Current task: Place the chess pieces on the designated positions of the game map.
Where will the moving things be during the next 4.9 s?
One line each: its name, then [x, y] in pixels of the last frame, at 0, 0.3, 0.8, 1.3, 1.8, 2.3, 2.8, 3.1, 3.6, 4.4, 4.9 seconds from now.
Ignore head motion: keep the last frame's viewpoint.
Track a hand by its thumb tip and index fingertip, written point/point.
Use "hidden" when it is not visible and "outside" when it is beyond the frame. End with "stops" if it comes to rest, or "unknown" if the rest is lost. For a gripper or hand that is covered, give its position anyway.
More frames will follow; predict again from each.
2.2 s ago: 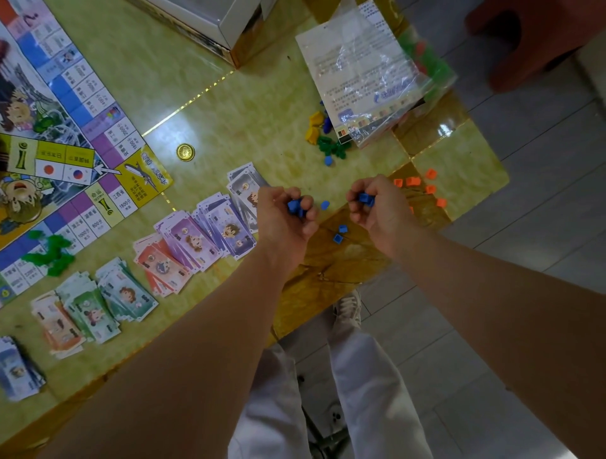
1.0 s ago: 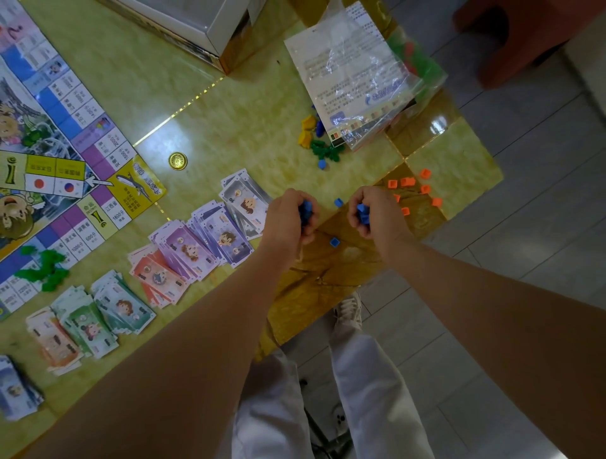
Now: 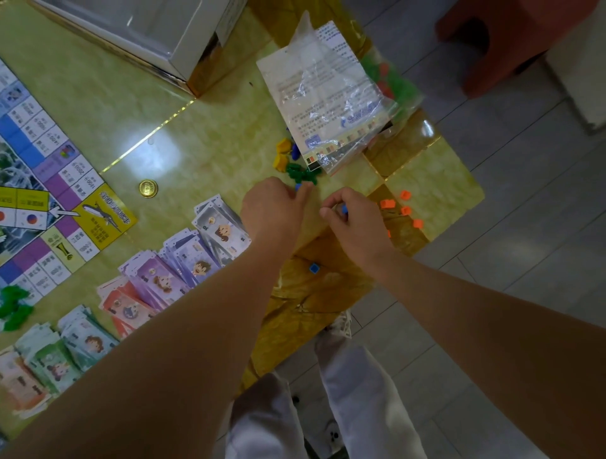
bunch of small blue game pieces: [343, 211] [324, 206] [328, 230] [312, 271] [233, 262] [100, 259] outside outside hidden hidden hidden
left hand: [307, 176]/[291, 208] [290, 183]/[280, 205] [272, 195]/[279, 222] [257, 246]/[255, 273] [195, 249]/[196, 277] [63, 266]/[57, 298] outside outside outside outside outside
right hand: [322, 206]/[324, 206] [325, 208]/[330, 190] [325, 213]/[317, 230] [298, 259]/[330, 282] [225, 248]/[227, 281] [97, 246]/[70, 281] outside outside outside outside outside

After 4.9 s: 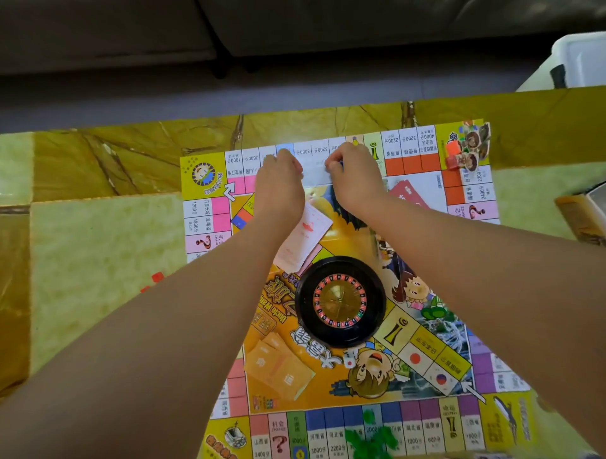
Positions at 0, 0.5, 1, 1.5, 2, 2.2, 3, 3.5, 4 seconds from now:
left hand: [283, 169]/[292, 163] [296, 166]/[302, 146] [303, 165]/[306, 133] [307, 169]/[290, 140] [295, 180]/[290, 152] [305, 195]/[308, 192] [486, 445]/[488, 416] outside outside
right hand: [337, 160]/[329, 162] [332, 161]/[319, 152] [339, 175]/[319, 147] [343, 171]/[335, 142] [344, 177]/[335, 153] [353, 195]/[342, 182] [529, 455]/[522, 417] outside outside

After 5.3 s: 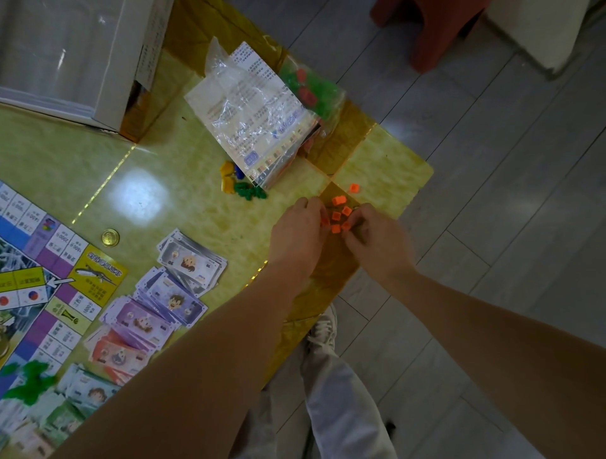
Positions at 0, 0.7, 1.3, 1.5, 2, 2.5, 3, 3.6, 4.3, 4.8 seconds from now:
bunch of small orange game pieces: [342, 211] [351, 207] [344, 204] [343, 206] [340, 200] [341, 200] [340, 201] [313, 212] [355, 269] [448, 280]
left hand: [325, 216]/[322, 209] [340, 219]/[325, 220] [298, 208]/[311, 229] [302, 206]/[312, 223] [330, 203]/[321, 205] [313, 189]/[320, 188] [326, 191]/[320, 193] [306, 207]/[313, 216] [361, 261]/[377, 278] [464, 270]/[483, 281]
right hand: [344, 230]/[350, 225] [371, 208]/[353, 217] [346, 211]/[354, 204] [346, 212]/[351, 208] [377, 190]/[366, 200] [351, 190]/[355, 186] [370, 187]/[361, 199] [345, 192]/[345, 197] [420, 264]/[415, 276] [505, 271]/[495, 265]

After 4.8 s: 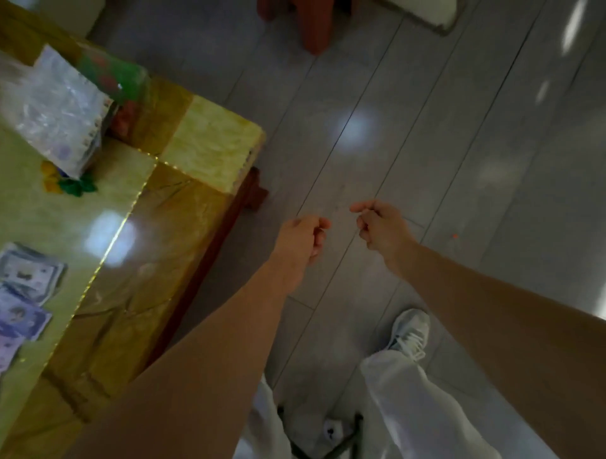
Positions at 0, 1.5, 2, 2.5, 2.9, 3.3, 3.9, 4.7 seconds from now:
bunch of small orange game pieces: [317, 238] [457, 222] [459, 206] [339, 232] [104, 322] outside outside outside
left hand: [316, 223]/[328, 228] [437, 213]/[441, 220] [436, 192]/[446, 194] [279, 220]/[299, 234] [70, 326]/[70, 322] outside outside outside
right hand: [369, 217]/[352, 212] [457, 220]/[454, 223] [456, 191]/[447, 195] [319, 214]/[307, 229] [95, 284]/[88, 308] outside outside outside

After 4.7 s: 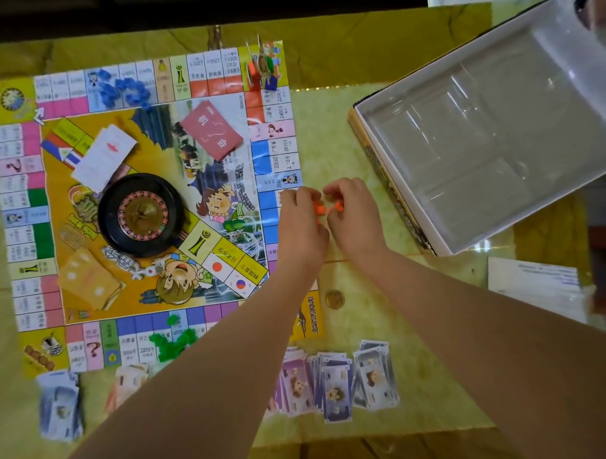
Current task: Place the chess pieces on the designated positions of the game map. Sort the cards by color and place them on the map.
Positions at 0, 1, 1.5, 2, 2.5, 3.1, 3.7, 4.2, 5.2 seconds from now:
stack of gray play money: [376, 376] [376, 376] [376, 376] [376, 376] [376, 376] [376, 376] [373, 393] [380, 412] [136, 348]
left hand: [312, 224]/[317, 194] [305, 232]/[298, 209] [309, 218]/[306, 196] [302, 221]/[299, 197] [319, 344]/[330, 342] [327, 396]/[332, 409] [330, 387]/[336, 373] [377, 412]/[381, 413] [141, 344]/[140, 358]
right hand: [338, 210]/[326, 191] [360, 237]/[362, 240] [354, 216]/[354, 201] [338, 209]/[337, 179] [369, 327]/[360, 313] [371, 383]/[373, 333] [375, 391]/[384, 364] [379, 422]/[376, 387] [163, 349]/[178, 332]

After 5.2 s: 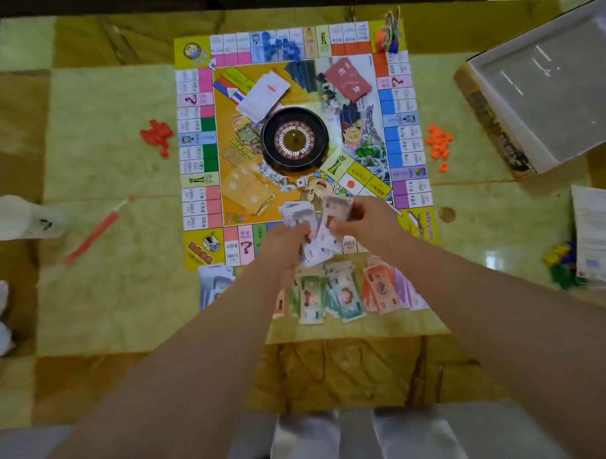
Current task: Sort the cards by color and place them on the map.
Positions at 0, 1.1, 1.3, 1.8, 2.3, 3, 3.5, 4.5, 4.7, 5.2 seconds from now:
stack of gray play money: [305, 230] [349, 177] [360, 160] [352, 135] [278, 83] [251, 87] [167, 159] [314, 161] [363, 175] [492, 273]
gray play banknote: [334, 218] [343, 235] stops
gray play banknote: hidden [374, 173] [396, 156] hidden hidden hidden hidden [400, 152] stops
gray play banknote: hidden hidden hidden [364, 129] [313, 80] stops
gray play banknote: hidden hidden hidden hidden hidden [265, 84] [195, 136] [193, 141] stops
left hand: [308, 227]/[309, 237] [353, 177]/[354, 179] [357, 158]/[360, 159] [361, 125]/[354, 132] [276, 88]/[272, 82] [258, 82]/[260, 83] [165, 151]/[169, 159] [309, 177]/[316, 172] [356, 193]/[366, 187] [431, 270]/[435, 275]
right hand: [329, 229]/[336, 220] [378, 167]/[382, 168] [400, 146]/[403, 148] [366, 129]/[373, 130] [321, 72]/[320, 73] [265, 79]/[274, 80] [193, 135]/[198, 127] [315, 145]/[317, 152] [369, 172]/[370, 167] [503, 274]/[512, 283]

